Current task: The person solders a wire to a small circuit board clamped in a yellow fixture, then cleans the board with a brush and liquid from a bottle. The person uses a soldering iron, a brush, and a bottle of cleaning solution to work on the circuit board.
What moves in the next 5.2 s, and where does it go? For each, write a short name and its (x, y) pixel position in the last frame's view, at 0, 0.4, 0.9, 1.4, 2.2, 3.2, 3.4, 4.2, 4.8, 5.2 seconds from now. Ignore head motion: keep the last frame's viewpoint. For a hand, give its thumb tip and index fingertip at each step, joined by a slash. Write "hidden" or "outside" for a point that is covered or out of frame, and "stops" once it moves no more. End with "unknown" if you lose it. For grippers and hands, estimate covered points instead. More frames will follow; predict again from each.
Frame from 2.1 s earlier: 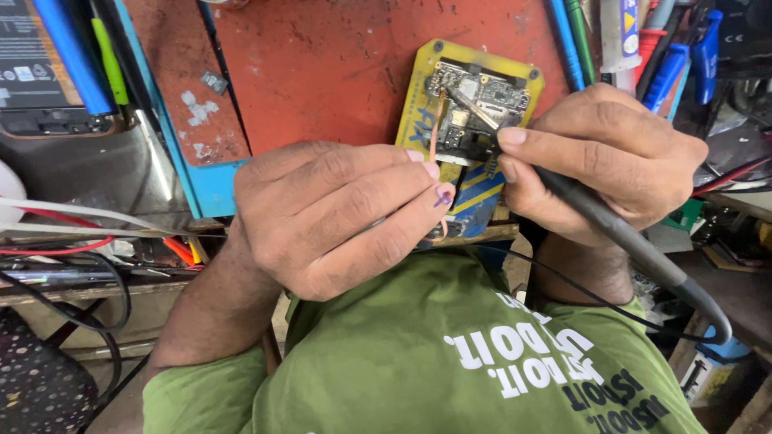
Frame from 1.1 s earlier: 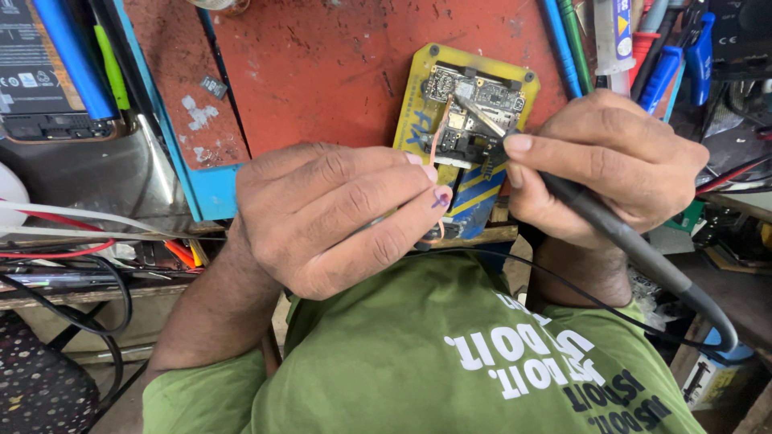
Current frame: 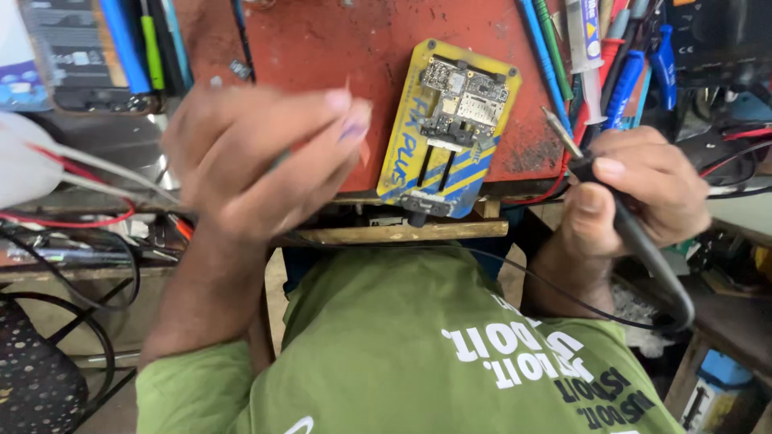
black soldering iron: (618, 215) (596, 274) (430, 293) hidden hidden hidden hidden hidden hidden hidden
teal spool of copper desoldering wick: (362, 149) (390, 126) (240, 142) stops
white plastic bottle: (24, 159) (24, 159) (24, 159) (24, 159) (24, 159) (24, 159) (24, 159) outside (263, 150) (267, 90)
wooden-handled brush: hidden hidden hidden hidden hidden hidden hidden outside (563, 186) (548, 165)
left hand: (351, 123)/(355, 132) (344, 135)/(416, 82) (420, 368)/(463, 404) outside (169, 179)/(153, 163) outside/(370, 424) outside outside (314, 176)/(270, 151) (305, 134)/(357, 103)
right hand: (588, 191)/(611, 163) (561, 238)/(588, 221) (403, 219)/(436, 223) (445, 208)/(463, 199) (494, 195)/(510, 188) unknown

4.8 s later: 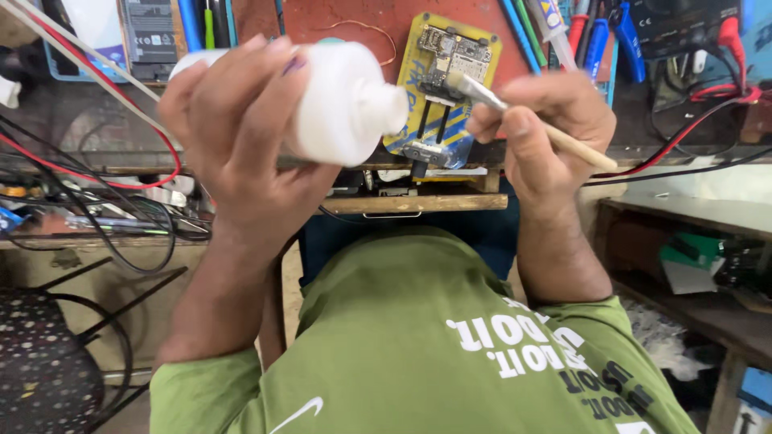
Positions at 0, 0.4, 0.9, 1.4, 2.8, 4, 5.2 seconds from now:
white plastic bottle: (289, 102) (303, 51) (303, 51) (300, 46) (75, 180) (94, 131) (94, 131)
wooden-handled brush: (533, 123) (520, 111) (525, 108) (521, 106) (509, 64) (500, 59) (504, 58)
left hand: (328, 123)/(295, 78) (321, 91)/(356, 42) (317, 97)/(374, 47) (309, 76)/(374, 52) (62, 219)/(49, 200) (176, 189)/(119, 180) (430, 183)/(391, 133)
right hand: (528, 112)/(519, 96) (492, 102)/(486, 102) (495, 96)/(489, 96) (494, 94)/(487, 94) (463, 57)/(468, 49) (445, 54)/(453, 44) (445, 53)/(447, 43)

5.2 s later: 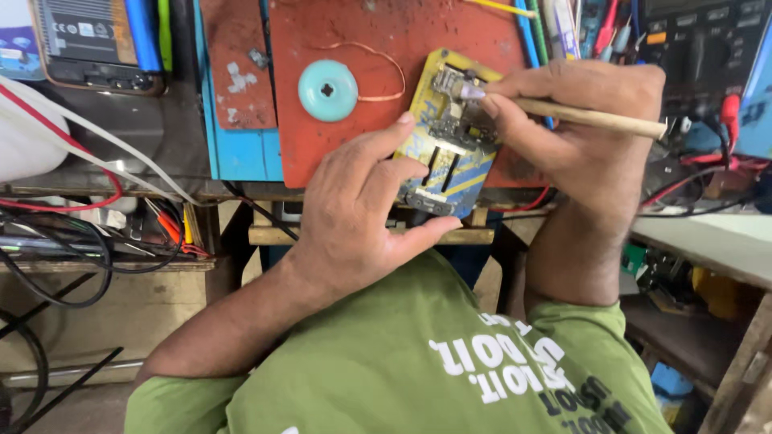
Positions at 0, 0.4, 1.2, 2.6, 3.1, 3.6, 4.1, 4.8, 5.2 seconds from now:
wooden-handled brush: (557, 111) (558, 104) (664, 116) (577, 143) (629, 131) (528, 152) (513, 140) (511, 133) (514, 132)
yellow and blue board fixture: (450, 135) (450, 135) (457, 132) (425, 147) (436, 140) (413, 139) (418, 143) stops
small circuit board: (464, 106) (464, 106) (464, 106) (464, 106) (464, 106) (464, 106) (464, 106) (451, 135) (451, 133)
left hand: (450, 223)/(419, 170) (450, 225)/(427, 168) (466, 230)/(431, 164) (391, 209)/(449, 140) (466, 191)/(470, 98) (376, 202)/(345, 107) (340, 174)/(332, 132) (338, 180)/(338, 128) (342, 181)/(344, 122)
right hand: (491, 91)/(496, 81) (497, 87)/(502, 75) (588, 80)/(594, 88) (507, 126)/(505, 124) (551, 120)/(558, 104) (451, 193)/(497, 120) (453, 183)/(483, 109) (454, 178)/(484, 114) (459, 175)/(491, 108)

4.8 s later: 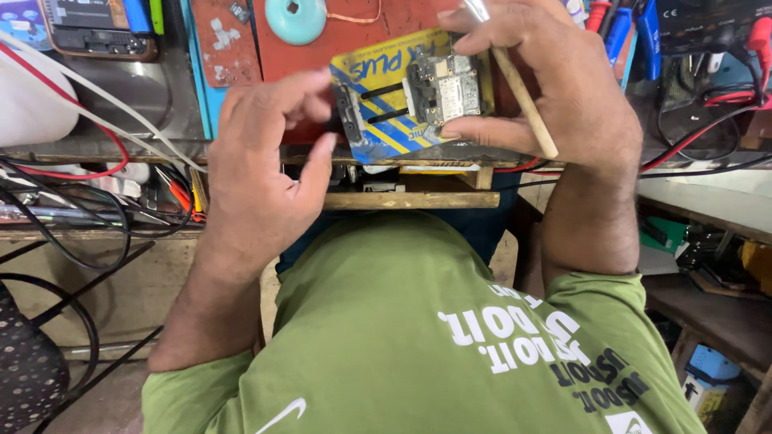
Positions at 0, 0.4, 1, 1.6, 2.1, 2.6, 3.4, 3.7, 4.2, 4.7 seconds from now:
white plastic bottle: (34, 94) (34, 94) (34, 94) (34, 94) (34, 94) (34, 94) outside (249, 112) (280, 58) (288, 58)
wooden-handled brush: (509, 72) (513, 71) (621, 59) (563, 101) (556, 28) (652, 74) (515, 126) (542, 108) (533, 96) (524, 101)
yellow and blue board fixture: (413, 96) (410, 96) (405, 97) (355, 89) (425, 18) (459, 8) hidden hidden hidden hidden
small circuit board: (449, 87) (450, 85) (549, 35) (423, 103) stops
left hand: (325, 139)/(316, 77) (331, 141)/(324, 71) (390, 163)/(338, 54) (328, 159)/(262, 60) unknown
right hand: (450, 131)/(477, 52) (456, 127)/(484, 45) (531, 92)/(596, 2) (461, 158)/(519, 49) (478, 46)/(503, 25) (577, 54)/outside (474, 108)/(487, 93) (490, 95)/(501, 88) (478, 85)/(485, 75) (470, 88)/(477, 78)

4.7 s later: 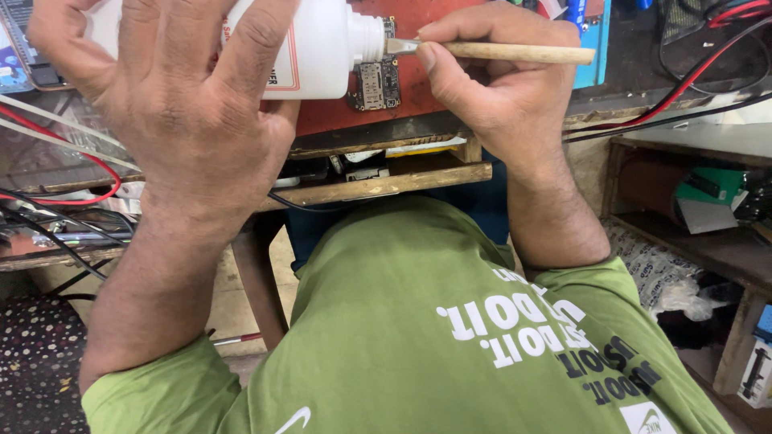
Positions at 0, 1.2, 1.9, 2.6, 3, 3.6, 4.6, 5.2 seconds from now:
white plastic bottle: (235, 42) (56, 188) (12, 97) hidden hidden hidden hidden hidden
wooden-handled brush: (489, 51) (511, 58) (544, 22) (478, 73) (435, 99) (446, 87) (451, 80) (450, 86)
small circuit board: (376, 75) (376, 75) (376, 75) (331, 66) (342, 57) (344, 50) (341, 53) (337, 61)
left hand: (243, 66)/(272, 0) (197, 178)/(31, 145) (123, 106)/(2, 101) (344, 106)/(284, 24) (350, 105)/(298, 27) (349, 102)/(300, 26) (346, 103)/(301, 30) (346, 110)/(304, 35)
right hand: (426, 45)/(432, 32) (470, 59)/(468, 46) (464, 36)/(473, 16) (409, 55)/(421, 37) (381, 58)/(386, 44) (386, 54)/(393, 48) (392, 60)/(396, 49) (389, 54)/(396, 44)

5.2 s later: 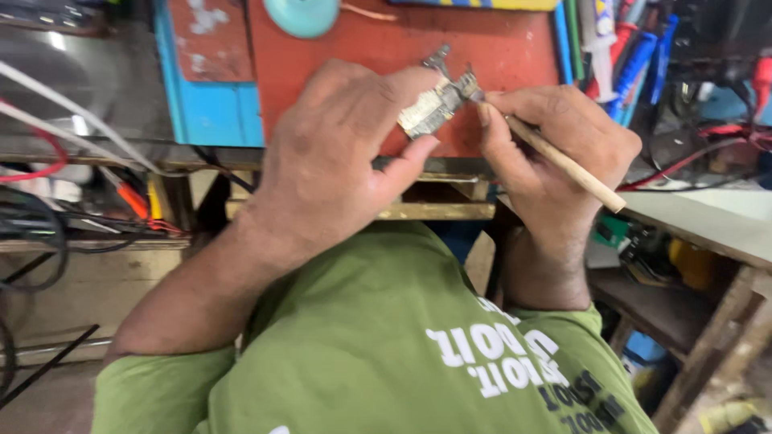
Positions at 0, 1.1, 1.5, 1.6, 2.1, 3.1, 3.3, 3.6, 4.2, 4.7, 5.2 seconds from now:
wooden-handled brush: (543, 147) (549, 143) (525, 143) (525, 143) (544, 153) (540, 144) (529, 152) (540, 131) (530, 140) (520, 150) (527, 154)
left hand: (427, 144)/(434, 71) (424, 139)/(426, 72) (424, 142)/(429, 74) (424, 143)/(429, 73) (426, 141)/(430, 70) (425, 136)/(432, 68) (425, 143)/(430, 78) (419, 139)/(420, 83) (419, 142)/(424, 84) (413, 131)/(422, 83) (410, 136)/(422, 82)
right hand: (484, 100)/(498, 94) (491, 101)/(503, 98) (471, 102)/(483, 92) (472, 101)/(481, 92) (476, 114)/(483, 105) (481, 102)/(492, 105) (473, 101)/(485, 105) (476, 101)/(486, 92) (474, 96)/(488, 93) (479, 134)/(477, 117) (468, 121)/(468, 110)

